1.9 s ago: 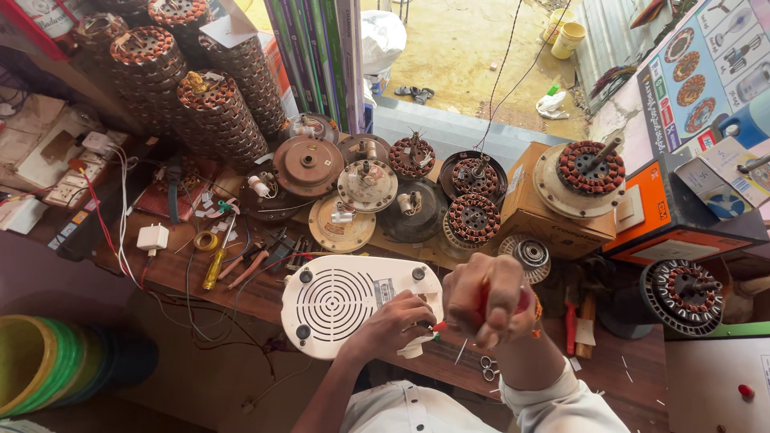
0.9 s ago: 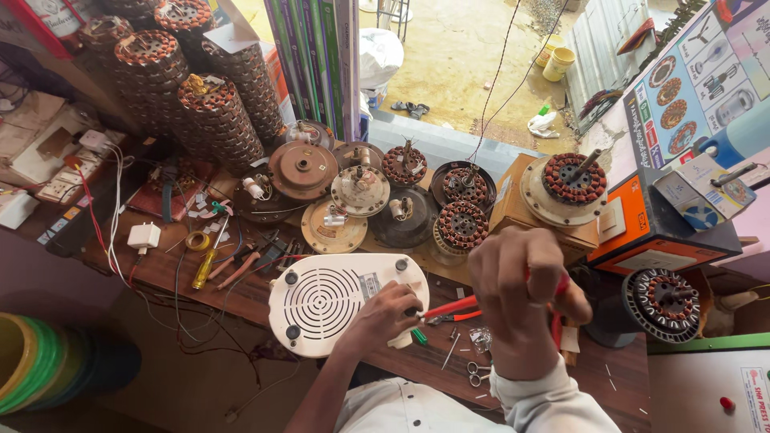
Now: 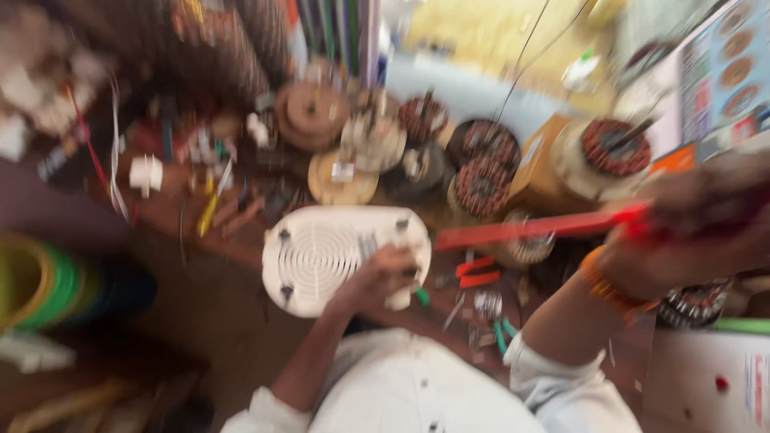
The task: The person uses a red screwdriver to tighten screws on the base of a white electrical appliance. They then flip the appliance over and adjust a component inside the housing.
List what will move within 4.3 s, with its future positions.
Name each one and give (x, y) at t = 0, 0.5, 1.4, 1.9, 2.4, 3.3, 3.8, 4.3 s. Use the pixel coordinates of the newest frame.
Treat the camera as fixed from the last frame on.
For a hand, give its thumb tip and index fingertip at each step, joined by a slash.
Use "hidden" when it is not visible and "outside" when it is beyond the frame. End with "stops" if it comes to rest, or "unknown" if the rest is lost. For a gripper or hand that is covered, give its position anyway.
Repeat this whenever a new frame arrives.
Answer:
long red screwdriver: (596, 224) (570, 201) (485, 170) (454, 144) (453, 149) (557, 167) (521, 188) (468, 149)
left hand: (415, 287)/(417, 271) (371, 238)/(368, 244) (358, 245)/(355, 249) (372, 244)/(366, 223) (368, 237)/(360, 220) (270, 251)/(258, 235) (286, 264)/(277, 242) (309, 260)/(274, 242)
right hand: (743, 204)/(706, 204) (648, 176)/(636, 197) (582, 183)/(548, 196) (439, 127)/(444, 128) (427, 143)/(434, 136) (652, 100)/(625, 120) (647, 121)/(616, 117) (554, 98)/(536, 112)

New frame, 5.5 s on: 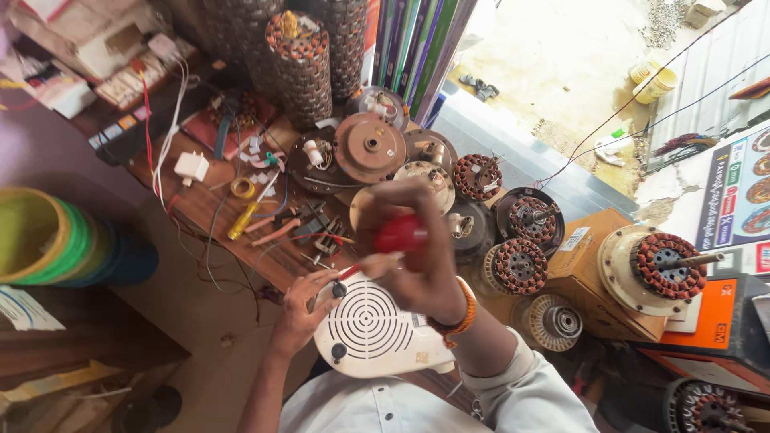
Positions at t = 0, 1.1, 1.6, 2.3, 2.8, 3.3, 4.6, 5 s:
long red screwdriver: (387, 244) (386, 211) (471, 303) (474, 332) (459, 371) (391, 400) (453, 305) (459, 325)
white mixer grinder base: (383, 327) (380, 318) (389, 319) (388, 315) (384, 315) (397, 307) (405, 312) (402, 311)
left hand: (338, 302)/(337, 275) (355, 294)/(334, 266) (340, 335)/(334, 321) (341, 368)/(340, 358) (340, 364)/(339, 357) (340, 365)/(332, 348) (357, 368)/(351, 355) (356, 366)/(349, 352)
right hand: (367, 246)/(376, 206) (455, 132)/(418, 136) (572, 254)/(547, 242) (549, 284)/(531, 278) (496, 354)/(482, 318) (379, 418)/(376, 412) (471, 300)/(473, 286) (476, 320)/(487, 308)

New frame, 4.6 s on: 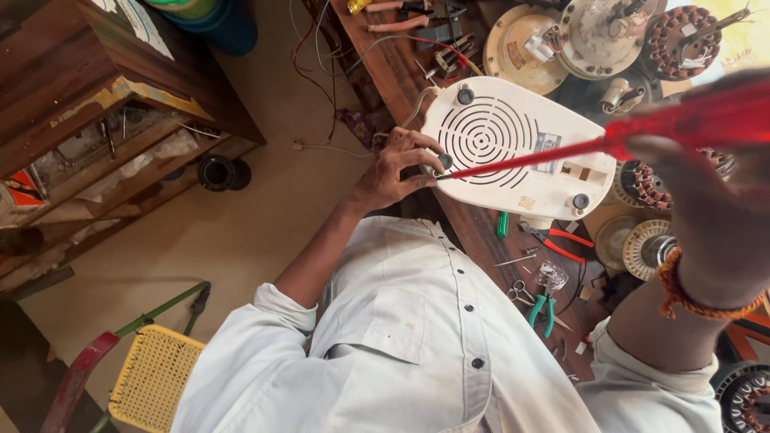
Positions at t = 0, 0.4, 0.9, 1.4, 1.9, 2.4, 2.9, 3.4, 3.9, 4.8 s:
long red screwdriver: (614, 142) (620, 158) hidden (694, 218) (656, 217) hidden (647, 344) (620, 404) (605, 383) hidden
white mixer grinder base: (517, 150) (515, 149) (506, 145) (506, 152) (502, 149) (496, 149) (502, 156) (502, 155) (504, 157) (499, 172)
left hand: (437, 187)/(438, 170) (438, 184)/(437, 168) (430, 177)/(431, 164) (432, 183)/(443, 142) (430, 179)/(434, 145) (432, 176)/(439, 150) (433, 161)/(447, 143) (439, 159)/(442, 145) (442, 157)/(444, 146) (412, 184)/(419, 165)
right hand: (644, 143)/(665, 124) (652, 160)/(692, 143) (586, 209)/(626, 188) (499, 191)/(537, 131) (495, 182)/(534, 102) (591, 253)/(722, 195) (658, 357)/(653, 346) (583, 365)/(579, 356) (595, 354)/(592, 345) (567, 186)/(568, 157)

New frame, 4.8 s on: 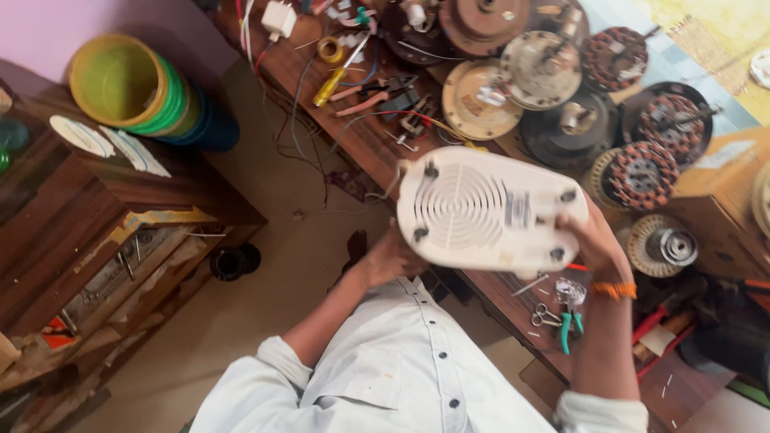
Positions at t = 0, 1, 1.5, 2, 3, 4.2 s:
white mixer grinder base: (491, 213) (459, 227) (450, 222) (453, 211) (449, 174) (448, 178)
white power cord: hidden (378, 160) (378, 160) (378, 160) (367, 196) (371, 200)
left hand: (414, 243)/(416, 221) (430, 166)/(446, 179) (459, 142)/(467, 167) (457, 120)/(469, 151) (393, 217)/(394, 212) (349, 229)/(350, 227)
right hand: (556, 214)/(549, 184) (488, 302)/(473, 284) (463, 285)/(457, 264) (466, 285)/(461, 251) (491, 185)/(488, 165) (466, 194)/(458, 166)

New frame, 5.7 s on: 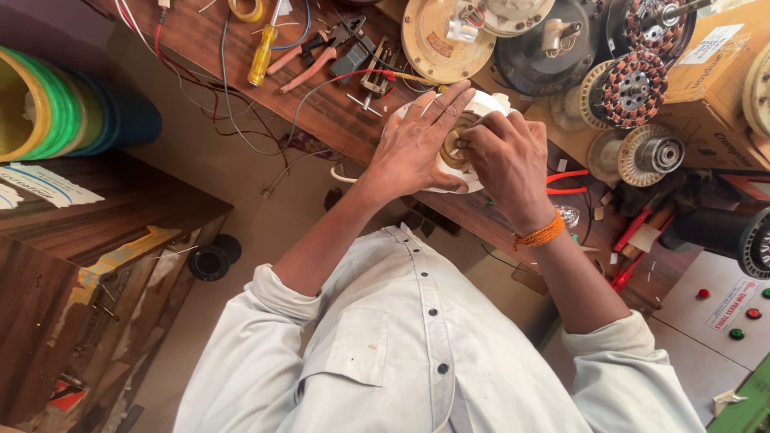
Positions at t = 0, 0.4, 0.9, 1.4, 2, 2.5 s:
white power cord: (342, 177) (342, 177) (353, 178) (366, 191) (351, 194) (353, 251)
left hand: (461, 194)/(468, 90) (460, 190)/(470, 91) (316, 192)/(304, 180) (371, 200)/(371, 206) (355, 209)/(364, 203) (281, 239)/(289, 238)
right hand: (463, 150)/(464, 140) (467, 151)/(469, 142) (441, 233)/(436, 226) (416, 241)/(417, 232) (358, 245)/(361, 248) (321, 303)/(306, 312)

